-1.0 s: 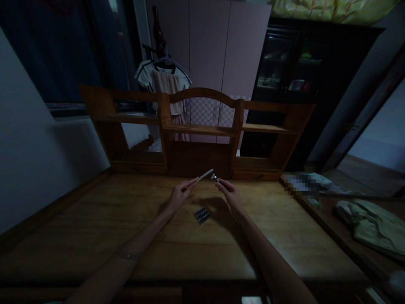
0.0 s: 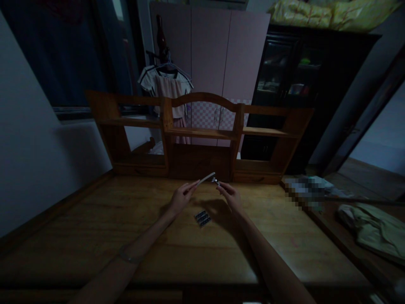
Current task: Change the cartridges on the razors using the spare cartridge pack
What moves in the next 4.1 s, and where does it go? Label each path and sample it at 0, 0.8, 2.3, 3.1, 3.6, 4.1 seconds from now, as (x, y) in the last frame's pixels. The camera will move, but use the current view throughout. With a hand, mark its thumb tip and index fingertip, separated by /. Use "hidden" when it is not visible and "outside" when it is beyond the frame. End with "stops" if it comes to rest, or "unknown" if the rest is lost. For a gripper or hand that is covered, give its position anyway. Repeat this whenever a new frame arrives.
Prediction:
white toothbrush with dark bristles: (199, 182) (198, 181) (202, 184) (200, 184) (201, 184) (168, 204)
left hand: (196, 188)/(199, 180) (195, 188)/(198, 180) (197, 188)/(200, 182) (198, 189)/(202, 182) (198, 189)/(202, 182) (168, 203)/(165, 208)

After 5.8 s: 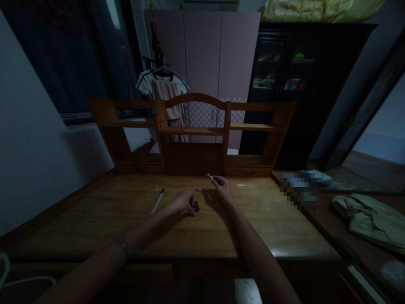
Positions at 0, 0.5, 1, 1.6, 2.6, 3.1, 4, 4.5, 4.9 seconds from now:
silver and black razor handle: (213, 179) (213, 179) (212, 180) (205, 181) (199, 186) stops
small dark razor cartridge: (196, 207) (196, 207) (194, 195) (192, 183) (195, 186) stops
right hand: (213, 180)/(211, 177) (213, 180)/(211, 177) (212, 180)/(210, 178) (204, 182)/(204, 184) (198, 185)/(201, 193) stops

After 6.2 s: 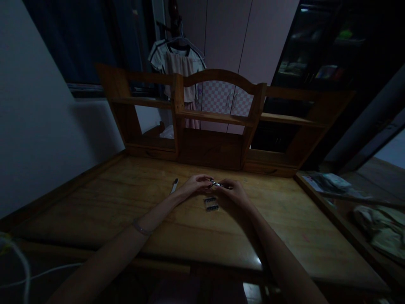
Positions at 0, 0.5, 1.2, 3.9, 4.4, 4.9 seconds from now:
white toothbrush with dark bristles: (173, 189) (173, 189) (164, 206) hidden hidden hidden
silver and black razor handle: (222, 186) (220, 184) (245, 183) (329, 237) (329, 237) hidden
small dark razor cartridge: (212, 182) (209, 181) (242, 170) (315, 215) (315, 215) hidden
left hand: (212, 183)/(214, 179) (210, 181)/(211, 179) (171, 203)/(173, 201) (186, 229)/(191, 229) stops
right hand: (218, 187)/(217, 188) (219, 185)/(218, 183) (243, 174)/(246, 171) unknown

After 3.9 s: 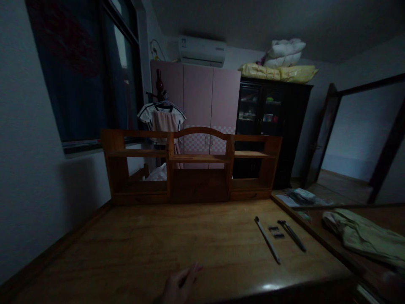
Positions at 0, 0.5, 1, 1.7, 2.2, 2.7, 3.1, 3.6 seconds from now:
white toothbrush with dark bristles: (268, 241) (268, 241) (268, 241) (269, 241) (212, 230) (197, 228) (200, 245) hidden
silver and black razor handle: (293, 236) (293, 236) hidden hidden hidden (208, 224) (211, 234) (218, 218)
clear spare cartridge pack: (277, 232) (277, 232) hidden hidden hidden hidden (208, 220) hidden
small dark razor cartridge: (282, 222) (282, 222) hidden hidden hidden hidden hidden (212, 208)
left hand: (195, 265)/(198, 267) (199, 267)/(199, 269) (198, 266)/(199, 268) (197, 264)/(198, 268) (195, 262)/(198, 267) (200, 230)/(201, 234) (197, 223)/(198, 220) (211, 221)/(210, 215)

